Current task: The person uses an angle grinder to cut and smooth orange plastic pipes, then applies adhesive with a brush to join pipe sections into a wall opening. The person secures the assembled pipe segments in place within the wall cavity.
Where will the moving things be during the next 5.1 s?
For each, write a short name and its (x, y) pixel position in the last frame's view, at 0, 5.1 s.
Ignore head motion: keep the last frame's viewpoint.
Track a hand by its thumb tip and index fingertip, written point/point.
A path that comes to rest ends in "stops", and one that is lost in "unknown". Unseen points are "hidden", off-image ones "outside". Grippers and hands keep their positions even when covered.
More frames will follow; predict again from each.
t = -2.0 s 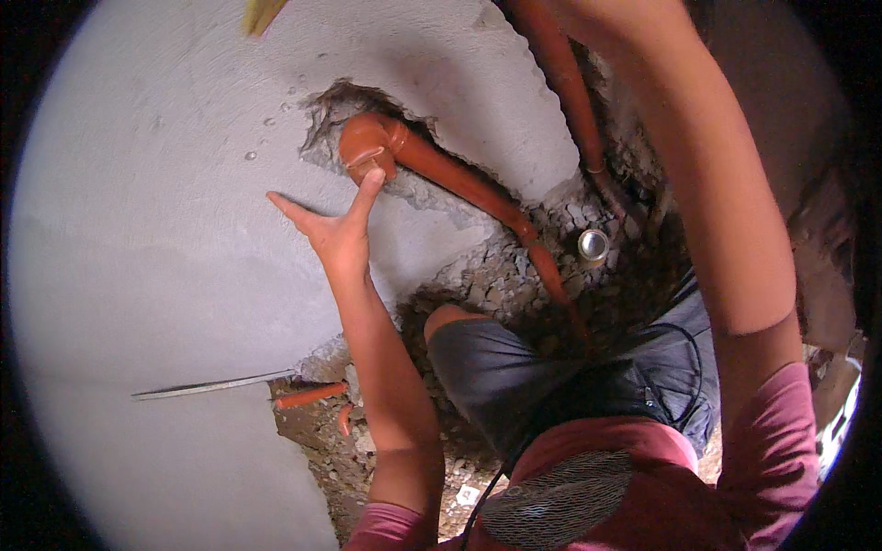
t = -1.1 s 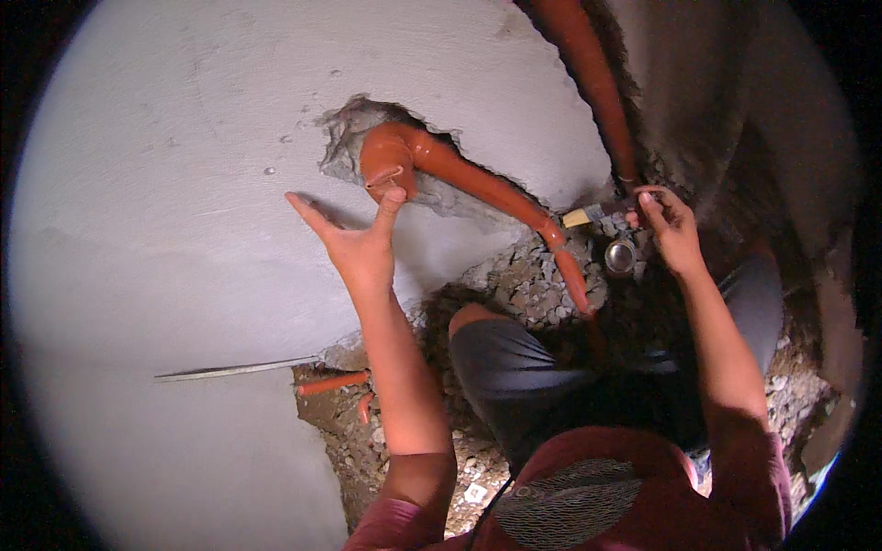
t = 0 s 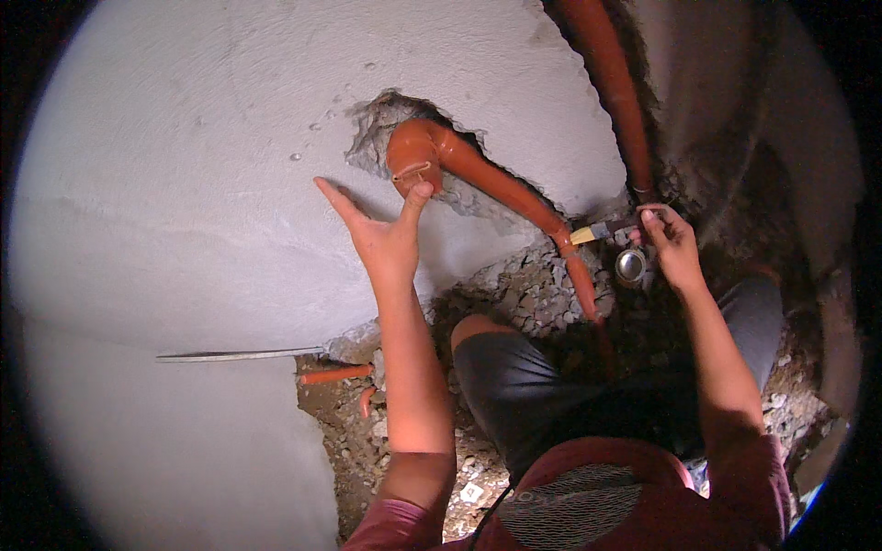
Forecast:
right hand: (646, 214)/(638, 213) (651, 294)/(677, 261)

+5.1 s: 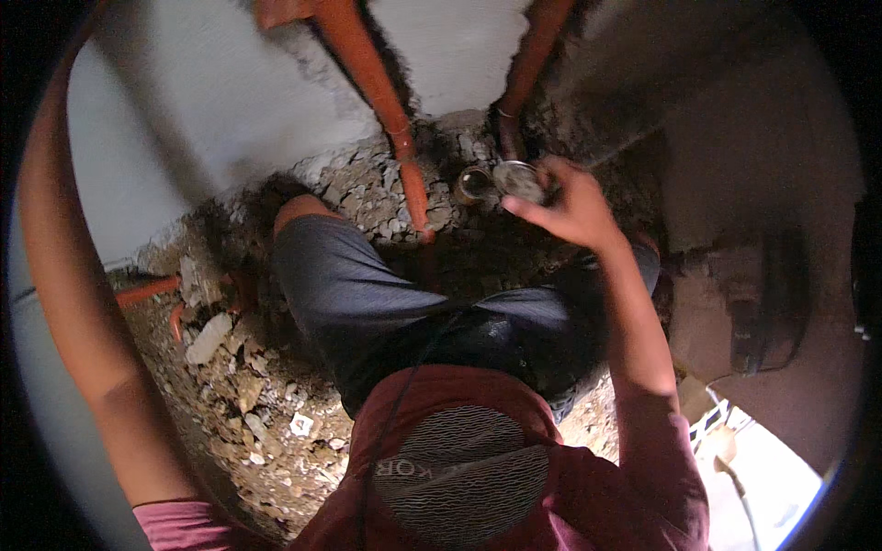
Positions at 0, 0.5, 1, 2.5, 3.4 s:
small adhesive can with yellow label: (475, 185) (471, 185) (474, 190) (482, 192) (683, 476)
round metal can lid: (518, 182) (475, 174) (477, 183) hidden hidden
right hand: (518, 214)/(551, 189) (467, 192)/(491, 153) (469, 195)/(494, 180) (478, 198)/(485, 167) (666, 470)/(728, 425)

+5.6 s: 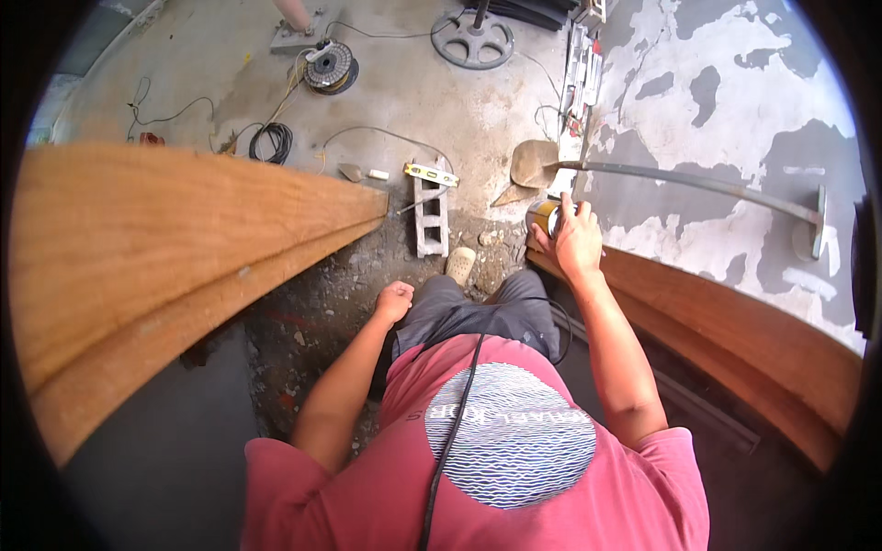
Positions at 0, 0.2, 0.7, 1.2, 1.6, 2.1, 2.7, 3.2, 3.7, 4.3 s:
small paintbrush with yellow bristles: hidden hidden hidden hidden hidden (192, 44) (188, 116) (190, 156) (187, 158) (179, 165)
small adhesive can with yellow label: (549, 220) (553, 153) (474, 20) outside (268, 25) (177, 73) (177, 134) (188, 169) (184, 173) (179, 171)
round metal can lid: (560, 220) (565, 155) (483, 22) outside hidden hidden hidden hidden hidden (178, 171)
left hand: (410, 293)/(412, 290) (411, 246)/(412, 243) (419, 192)/(417, 202) (353, 127)/(355, 139) (242, 93)/(237, 103) (92, 129)/(81, 134) (50, 181)/(39, 199) (92, 188)/(85, 210) (104, 191)/(98, 213) (84, 188)/(70, 208)
right hand: (537, 229)/(568, 196) (547, 165)/(573, 130) (476, 31)/outside outside (276, 26)/(258, 21) (183, 74)/(170, 73) (182, 132)/(175, 140) (190, 169)/(186, 175) (189, 173)/(182, 178) (193, 93)/(197, 88)

